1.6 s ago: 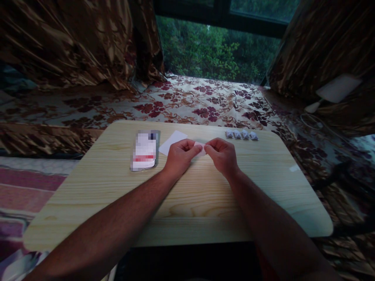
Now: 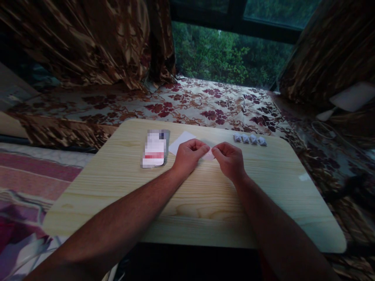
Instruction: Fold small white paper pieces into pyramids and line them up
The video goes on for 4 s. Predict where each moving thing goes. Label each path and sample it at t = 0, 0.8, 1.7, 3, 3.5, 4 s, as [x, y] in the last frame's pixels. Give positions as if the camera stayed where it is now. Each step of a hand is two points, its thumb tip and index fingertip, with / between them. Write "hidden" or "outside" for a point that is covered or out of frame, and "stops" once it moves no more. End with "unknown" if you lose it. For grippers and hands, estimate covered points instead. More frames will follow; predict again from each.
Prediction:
right hand: [213, 149]/[214, 154] [213, 150]/[213, 155] [214, 149]/[213, 154] [209, 164]/[210, 167] unknown

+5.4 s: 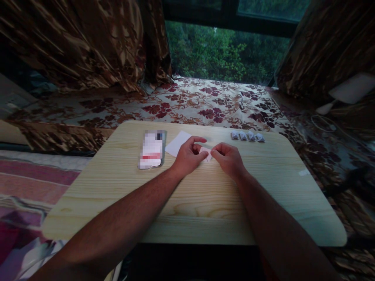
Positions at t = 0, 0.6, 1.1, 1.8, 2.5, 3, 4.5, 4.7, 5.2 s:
left hand: [210, 153]/[206, 142] [211, 150]/[206, 155] [211, 150]/[207, 154] [210, 149]/[205, 155] [209, 150]/[205, 155] [210, 151]/[205, 156] [209, 150]/[206, 155] [208, 151]/[209, 146] [205, 149]/[203, 145]
right hand: [212, 151]/[213, 155] [212, 150]/[211, 146] [212, 150]/[210, 148] [211, 152]/[208, 151] [211, 151]/[210, 151] [212, 151]/[213, 155] [212, 148]/[214, 155] [211, 150]/[213, 155] [210, 150]/[210, 148]

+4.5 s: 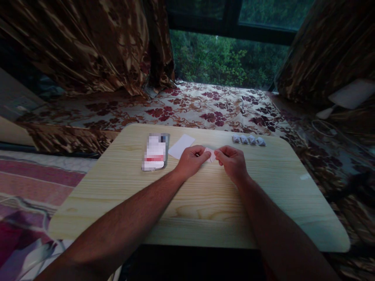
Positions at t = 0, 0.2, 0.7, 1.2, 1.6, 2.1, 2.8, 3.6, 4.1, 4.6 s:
left hand: [212, 153]/[209, 158] [211, 155]/[211, 150] [208, 152]/[206, 148] [207, 152]/[204, 144] [208, 153]/[207, 147] [208, 154]/[207, 148] [209, 155]/[208, 150] [210, 159]/[211, 151] stops
right hand: [215, 151]/[217, 158] [214, 153]/[215, 158] [213, 154]/[213, 152] [212, 156]/[213, 151] [211, 157]/[212, 151] [213, 159]/[210, 154] [214, 157]/[211, 157] stops

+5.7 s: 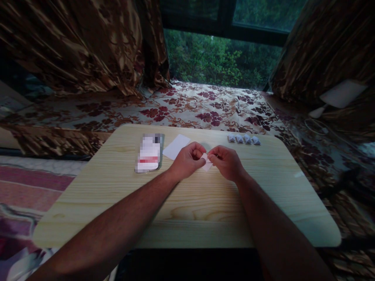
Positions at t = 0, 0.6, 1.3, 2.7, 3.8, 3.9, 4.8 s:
left hand: [207, 162]/[205, 153] [207, 162]/[207, 152] [208, 162]/[206, 154] [208, 159]/[206, 158] [203, 153]/[202, 157] stops

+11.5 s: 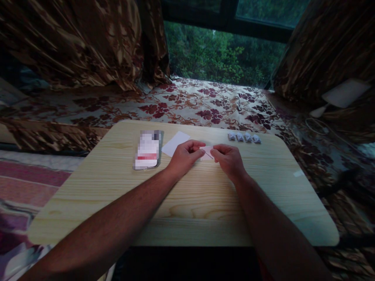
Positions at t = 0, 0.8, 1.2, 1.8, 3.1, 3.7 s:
left hand: [206, 152]/[205, 146] [205, 153]/[204, 150] [206, 154]/[206, 155] [205, 154]/[206, 154] [206, 156]/[206, 151] [208, 157]/[206, 151]

